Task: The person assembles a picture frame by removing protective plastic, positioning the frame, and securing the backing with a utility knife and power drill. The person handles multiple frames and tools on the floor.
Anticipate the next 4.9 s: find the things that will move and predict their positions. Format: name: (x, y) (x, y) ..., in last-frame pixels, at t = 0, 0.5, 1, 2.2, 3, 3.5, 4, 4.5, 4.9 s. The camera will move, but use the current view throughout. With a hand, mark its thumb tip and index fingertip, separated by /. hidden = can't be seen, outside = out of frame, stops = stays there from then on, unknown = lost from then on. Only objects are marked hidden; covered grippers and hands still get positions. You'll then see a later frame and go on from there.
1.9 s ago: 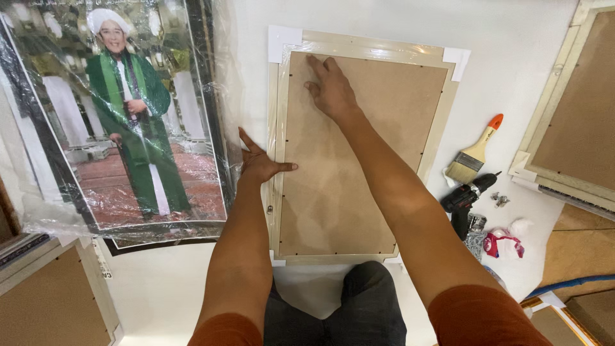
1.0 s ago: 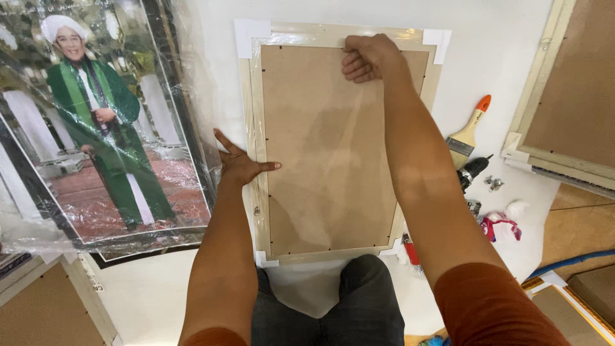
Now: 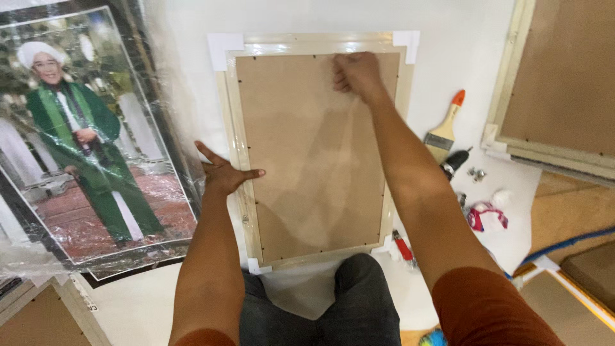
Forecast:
white picture frame with portrait of man in white turban: (315, 154) (315, 153) (318, 153) (316, 147) (319, 151) (324, 162) (320, 180) (324, 160) (333, 142)
left hand: (264, 171)/(194, 143) (264, 172)/(192, 145) (264, 173)/(193, 145) (263, 171)/(191, 146) (264, 176)/(193, 150) (259, 177)/(191, 149) (254, 181)/(184, 155) (269, 251)/(238, 239) (239, 219)/(229, 208)
right hand: (337, 58)/(336, 70) (378, 51)/(384, 62) (377, 52)/(386, 63) (404, 73)/(399, 81) (404, 81)/(400, 92) (396, 151)/(397, 162) (387, 253)/(397, 245) (388, 236)/(397, 230) (408, 210)/(400, 214)

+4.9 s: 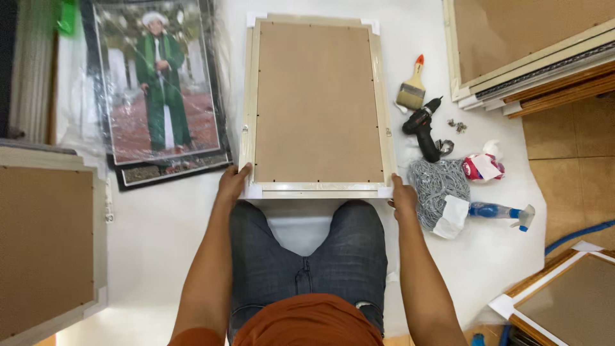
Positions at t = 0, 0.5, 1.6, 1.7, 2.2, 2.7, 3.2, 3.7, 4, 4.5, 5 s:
white picture frame with portrait of man in white turban: (317, 106) (327, 41) (332, 24) (328, 38) (324, 67) (318, 71) (286, 72) (65, 151) outside outside outside
left hand: (249, 164)/(243, 168) (184, 88)/(196, 58) outside outside outside (155, 15)/(177, 23) (117, 67)/(131, 49) outside outside outside outside
right hand: (393, 175)/(390, 187) (483, 101)/(480, 85) outside outside (539, 7)/(496, 8) (518, 38)/(484, 31) (448, 63)/(424, 53) outside outside outside outside

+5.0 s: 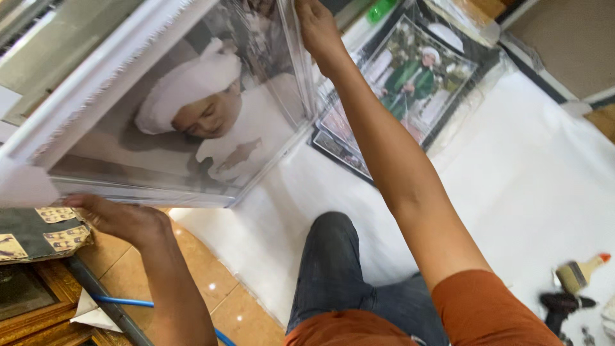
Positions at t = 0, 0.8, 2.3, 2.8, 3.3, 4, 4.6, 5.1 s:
white picture frame with portrait of man in white turban: (192, 111) (190, 96) (220, 93) (228, 101) (228, 116) (217, 89) (190, 73) (231, 64)
stack of picture frames with white corner protectors: (53, 48) (53, 48) (53, 48) (144, 12) (137, 51) (87, 11) outside hidden
left hand: (70, 204)/(57, 193) (70, 144)/(72, 150) (104, 143)/(100, 134) (91, 145)/(86, 136) (97, 166)/(98, 153) (64, 127)/(74, 111) (26, 112)/(35, 85) (172, 110)/(126, 104)
right hand: outside/(291, 4) (228, 8)/outside outside outside outside outside (340, 139)/(342, 130) (462, 241)/(459, 237)

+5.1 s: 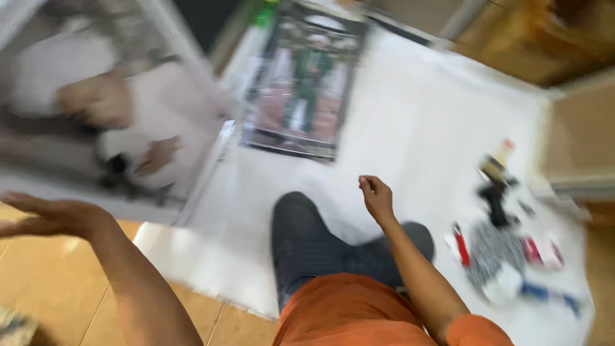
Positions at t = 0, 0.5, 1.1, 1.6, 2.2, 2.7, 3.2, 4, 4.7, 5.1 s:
white picture frame with THANIA insert: (584, 135) (584, 135) (584, 135) outside outside (600, 132) (576, 120) (543, 117) (440, 156) (480, 163)
left hand: (52, 166)/outside (393, 153)/(381, 127) (499, 210)/(499, 179) (497, 212)/(495, 186) outside outside outside outside (424, 187)/(422, 164) (413, 200)/(408, 191)
right hand: (362, 179)/(361, 179) (499, 251)/(497, 246) outside outside outside outside (605, 219)/(576, 206) (594, 235)/(582, 223) (527, 233)/(521, 219) (569, 207)/(568, 194)

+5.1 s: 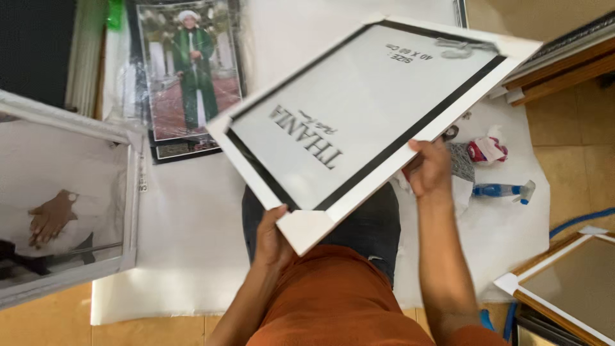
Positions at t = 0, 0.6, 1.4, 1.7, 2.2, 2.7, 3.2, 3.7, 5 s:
white picture frame with THANIA insert: (360, 115) (386, 89) (395, 113) (392, 124) (374, 92) (321, 97) (335, 119) (341, 137) (334, 135)
left hand: (284, 207)/(287, 193) (345, 188)/(370, 200) (369, 200)/(372, 228) (387, 197)/(365, 190) (350, 154)/(336, 142) (260, 128)/(259, 131) (258, 163)/(255, 168) (269, 183)/(272, 192) (280, 174)/(272, 193)
right hand: (413, 141)/(413, 126) (425, 65)/(421, 58) (432, 93)/(427, 86) (433, 94)/(430, 91) (390, 153)/(375, 158) (359, 186)/(357, 193) (402, 186)/(407, 197) (411, 180)/(420, 192) (405, 167)/(403, 174)

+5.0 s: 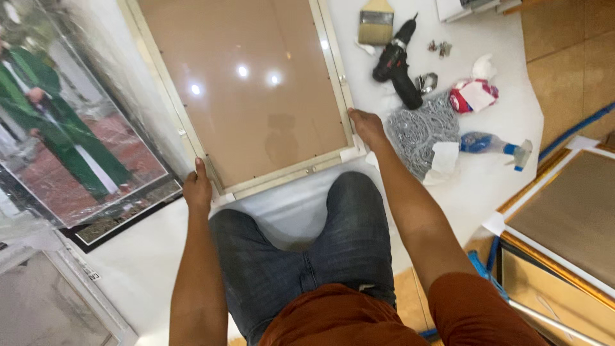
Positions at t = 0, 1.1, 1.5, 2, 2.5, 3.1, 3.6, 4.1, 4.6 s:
red utility knife: hidden (404, 179) (376, 230) (325, 313) (275, 231) (39, 10) outside outside outside
left hand: (201, 159)/(202, 178) (231, 223)/(212, 214) (233, 215)/(214, 205) (235, 193)/(197, 190) (221, 164)/(192, 149) (197, 119)/(139, 117) (201, 118)/(147, 118) (180, 108)/(152, 118) (182, 111)/(155, 121)
right hand: (351, 110)/(350, 116) (401, 170)/(416, 161) (380, 182)/(382, 180) (343, 222)/(344, 221) (313, 214)/(313, 189) (169, 60)/(160, 28) (144, 29)/outside (148, 39)/(139, 4) (159, 70)/(149, 37)

